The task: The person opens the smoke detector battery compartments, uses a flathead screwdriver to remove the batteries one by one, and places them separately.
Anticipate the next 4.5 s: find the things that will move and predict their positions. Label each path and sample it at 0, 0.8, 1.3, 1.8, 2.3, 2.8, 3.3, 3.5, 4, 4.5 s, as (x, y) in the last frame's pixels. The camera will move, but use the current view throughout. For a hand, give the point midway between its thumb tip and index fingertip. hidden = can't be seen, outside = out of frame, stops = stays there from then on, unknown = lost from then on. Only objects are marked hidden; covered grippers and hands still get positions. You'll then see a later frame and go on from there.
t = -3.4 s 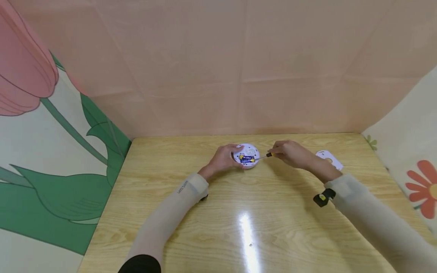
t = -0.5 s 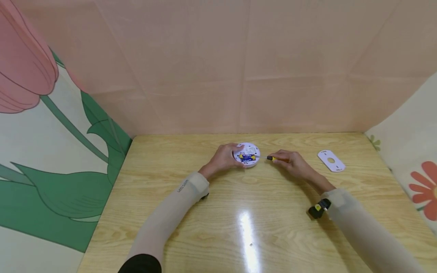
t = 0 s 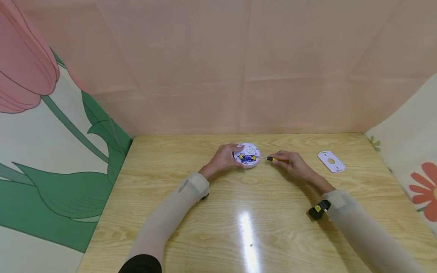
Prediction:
yellow-handled flathead screwdriver: (272, 159) (271, 158) (272, 157) (272, 157) (272, 156) (274, 151) (280, 144) (281, 142) stops
right hand: (280, 160) (280, 159) (280, 159) (280, 159) (281, 158) (285, 153) (289, 145) (289, 143) stops

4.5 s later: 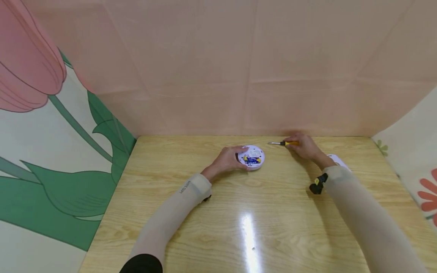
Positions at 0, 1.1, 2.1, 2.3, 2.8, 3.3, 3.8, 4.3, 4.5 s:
right hand: (294, 143) (294, 144) (290, 145) (288, 146) (281, 150) (276, 153) (269, 158) (264, 161) (263, 162)

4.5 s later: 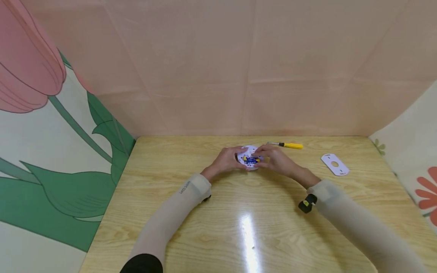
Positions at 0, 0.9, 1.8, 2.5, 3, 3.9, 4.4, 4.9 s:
blue and yellow battery: (253, 159) (252, 159) (255, 158) (265, 156) (277, 156) (299, 158) (305, 160) (307, 160)
right hand: (262, 162) (263, 162) (266, 158) (274, 157) (287, 157) (309, 159) (315, 161) (319, 161)

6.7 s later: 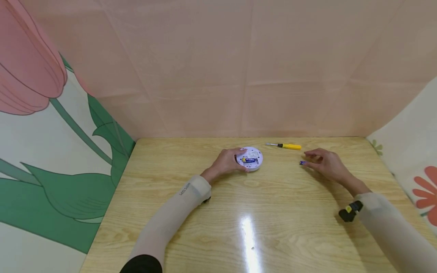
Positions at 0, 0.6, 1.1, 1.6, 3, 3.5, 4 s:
right hand: (313, 160) (303, 155) (293, 153) (281, 153) (255, 160) (253, 161) unknown

